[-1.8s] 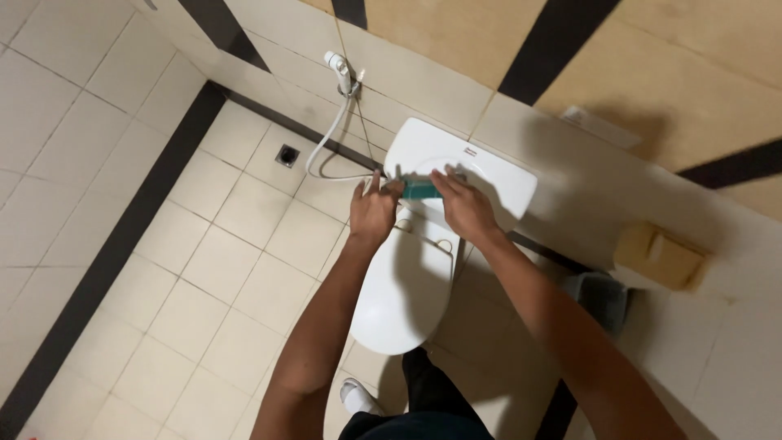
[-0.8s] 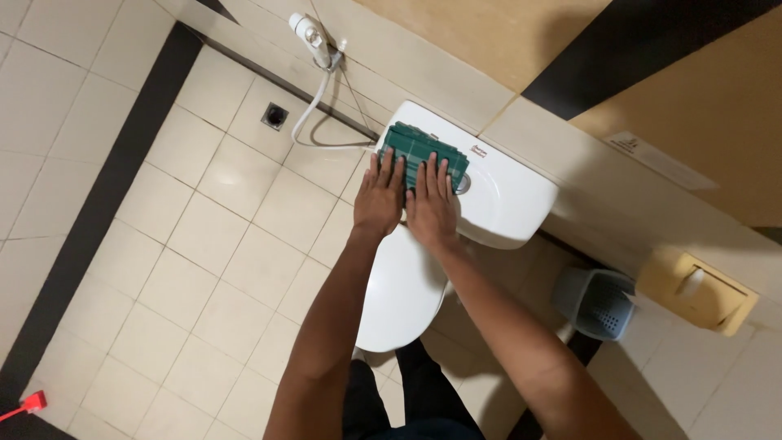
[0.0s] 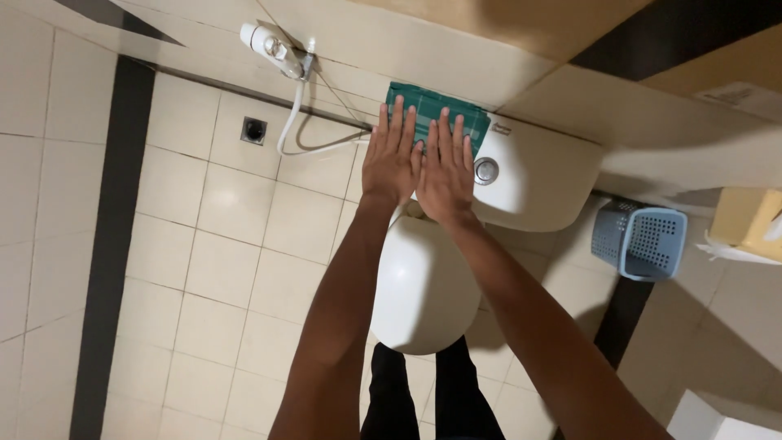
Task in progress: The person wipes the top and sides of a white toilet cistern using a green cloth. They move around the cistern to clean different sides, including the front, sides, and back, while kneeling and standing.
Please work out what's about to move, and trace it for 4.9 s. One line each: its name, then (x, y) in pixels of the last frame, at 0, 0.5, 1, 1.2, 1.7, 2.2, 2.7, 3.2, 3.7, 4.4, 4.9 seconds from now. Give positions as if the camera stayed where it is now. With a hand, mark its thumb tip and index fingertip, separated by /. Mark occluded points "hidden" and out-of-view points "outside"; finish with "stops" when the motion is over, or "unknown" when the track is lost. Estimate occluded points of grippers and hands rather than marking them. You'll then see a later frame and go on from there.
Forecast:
green checked cloth: (435, 121) (435, 115) (435, 137) (435, 133) (440, 111) (443, 100) (443, 107) (444, 107) (446, 113) (439, 131) (440, 116)
left hand: (419, 142)/(410, 105) (418, 137)/(411, 102) (421, 160)/(410, 126) (420, 159)/(411, 123) (425, 135)/(418, 98) (428, 122)/(423, 86) (427, 130)/(420, 94) (429, 130)/(422, 93) (432, 134)/(425, 97) (427, 155)/(416, 119) (429, 141)/(420, 101)
right hand: (420, 153)/(435, 120) (419, 148)/(436, 116) (421, 170)/(436, 137) (420, 167)/(435, 137) (427, 147)/(441, 113) (431, 132)/(443, 101) (429, 142)/(444, 109) (430, 142)/(446, 108) (432, 143)/(448, 111) (426, 165)/(439, 134) (429, 148)/(442, 116)

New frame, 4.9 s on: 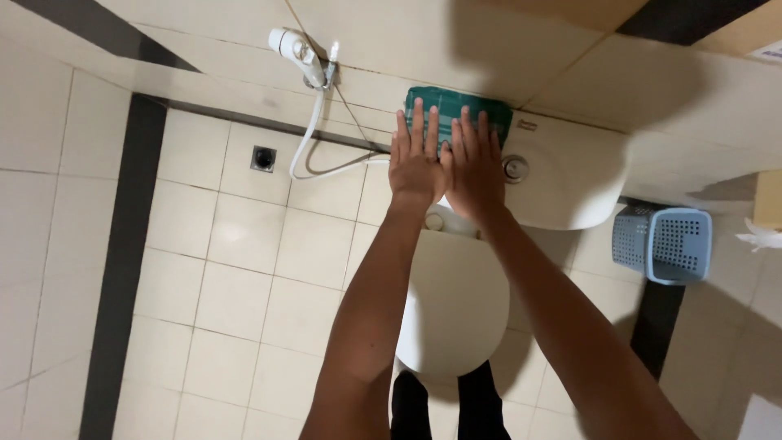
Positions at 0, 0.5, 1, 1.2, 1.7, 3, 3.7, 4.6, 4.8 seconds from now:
green checked cloth: (455, 121) (449, 106) (453, 108) (457, 112) (464, 116) (514, 165) (508, 106) (504, 94) (503, 99)
left hand: (445, 147)/(433, 108) (441, 130)/(429, 88) (442, 129)/(432, 89) (446, 135)/(437, 96) (449, 137)/(441, 98) (511, 188)/(499, 151) (505, 129)/(492, 92) (501, 116)/(485, 82) (499, 122)/(486, 86)
right hand: (446, 154)/(457, 121) (440, 135)/(450, 103) (441, 139)/(453, 104) (445, 143)/(459, 111) (447, 149)/(464, 111) (505, 197)/(519, 160) (500, 139)/(512, 103) (494, 128)/(509, 90) (495, 134)/(509, 96)

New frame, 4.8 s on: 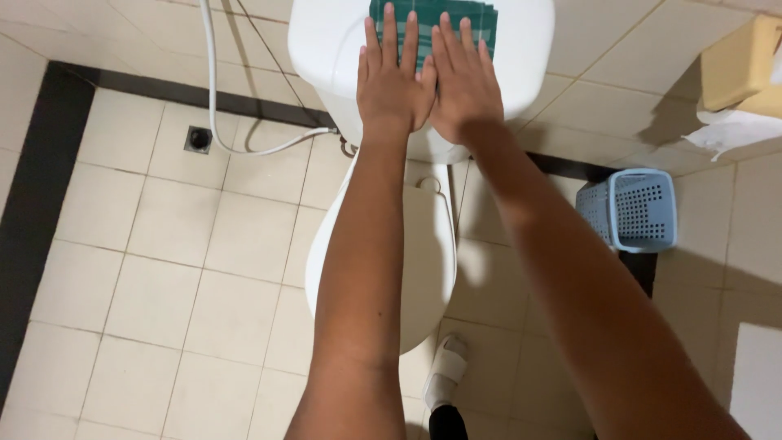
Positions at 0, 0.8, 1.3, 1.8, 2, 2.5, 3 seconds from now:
green checked cloth: (431, 29) (434, 15) (446, 24) (474, 61) (476, 46) (474, 19) (487, 29)
left hand: (428, 60)/(411, 14) (431, 43)/outside (444, 54)/(423, 7) (475, 91)/(454, 42) (478, 74)/(457, 27) (477, 47)/(456, 1) (486, 60)/(467, 12)
right hand: (423, 75)/(439, 27) (429, 57)/(441, 5) (437, 68)/(453, 17) (472, 100)/(478, 53) (474, 87)/(482, 41) (473, 58)/(481, 11) (482, 70)/(493, 25)

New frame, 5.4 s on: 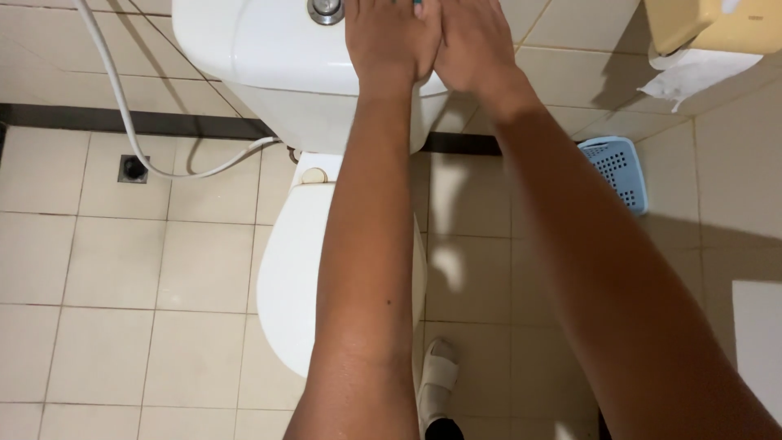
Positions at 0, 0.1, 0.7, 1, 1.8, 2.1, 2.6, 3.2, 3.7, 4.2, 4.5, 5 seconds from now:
green checked cloth: (419, 4) (419, 1) outside outside outside outside outside outside outside outside outside outside
right hand: (421, 14)/(423, 4) (423, 16)/outside (441, 12)/outside (457, 27)/outside outside outside (442, 2)/outside (446, 2)/outside (452, 21)/outside outside outside (456, 44)/outside

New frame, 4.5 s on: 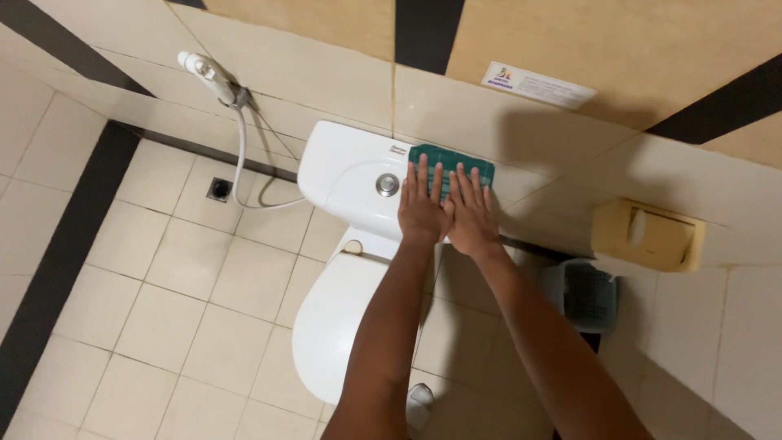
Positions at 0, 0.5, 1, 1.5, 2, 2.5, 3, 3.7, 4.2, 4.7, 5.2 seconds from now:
green checked cloth: (450, 176) (442, 194) (415, 170) (425, 199) (430, 167) (431, 196) (430, 175) (432, 170) (399, 192) (363, 170) (363, 158)
left hand: (450, 197)/(438, 163) (444, 219)/(429, 185) (410, 193)/(399, 161) (419, 225)/(417, 192) (429, 192)/(422, 159) (428, 224)/(423, 189) (429, 200)/(420, 165) (429, 195)/(423, 160) (397, 218)/(388, 186) (359, 195)/(351, 164) (363, 178)/(349, 149)
right hand: (444, 204)/(453, 171) (440, 223)/(441, 190) (406, 198)/(411, 165) (417, 231)/(425, 193) (422, 193)/(430, 161) (422, 224)/(433, 191) (424, 200)/(431, 169) (422, 194)/(432, 164) (391, 221)/(397, 187) (356, 197)/(361, 165) (358, 183)/(359, 150)

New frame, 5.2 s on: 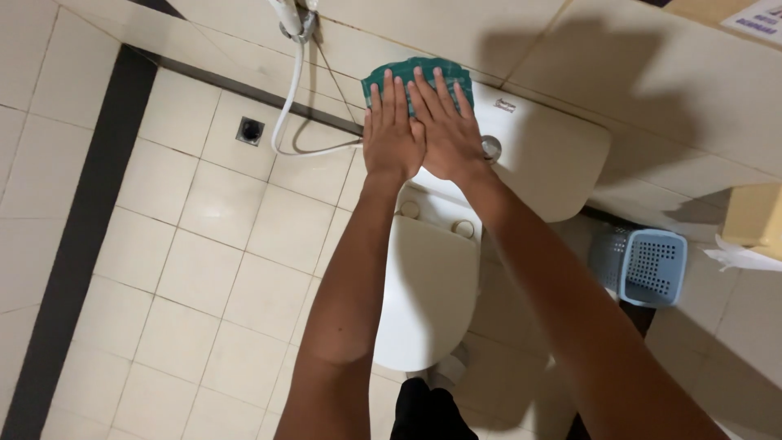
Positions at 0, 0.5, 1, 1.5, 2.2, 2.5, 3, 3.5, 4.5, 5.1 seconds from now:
green checked cloth: (417, 92) (417, 96) (412, 116) (401, 125) (391, 107) (370, 89) (365, 87) (363, 85) (342, 65) (366, 69)
left hand: (415, 120)/(397, 79) (417, 128)/(399, 84) (416, 153)/(394, 109) (412, 159)/(379, 122) (389, 150)/(366, 110) (369, 134)/(355, 92) (351, 132)/(363, 81) (351, 128)/(364, 75) (322, 94)/(348, 50) (340, 90)/(374, 57)
right hand: (409, 127)/(412, 80) (410, 136)/(414, 86) (411, 158)/(408, 111) (407, 165)/(394, 119) (378, 154)/(365, 115) (358, 136)/(351, 92) (340, 136)/(363, 83) (341, 122)/(364, 77) (316, 88)/(351, 59) (334, 86)/(376, 64)

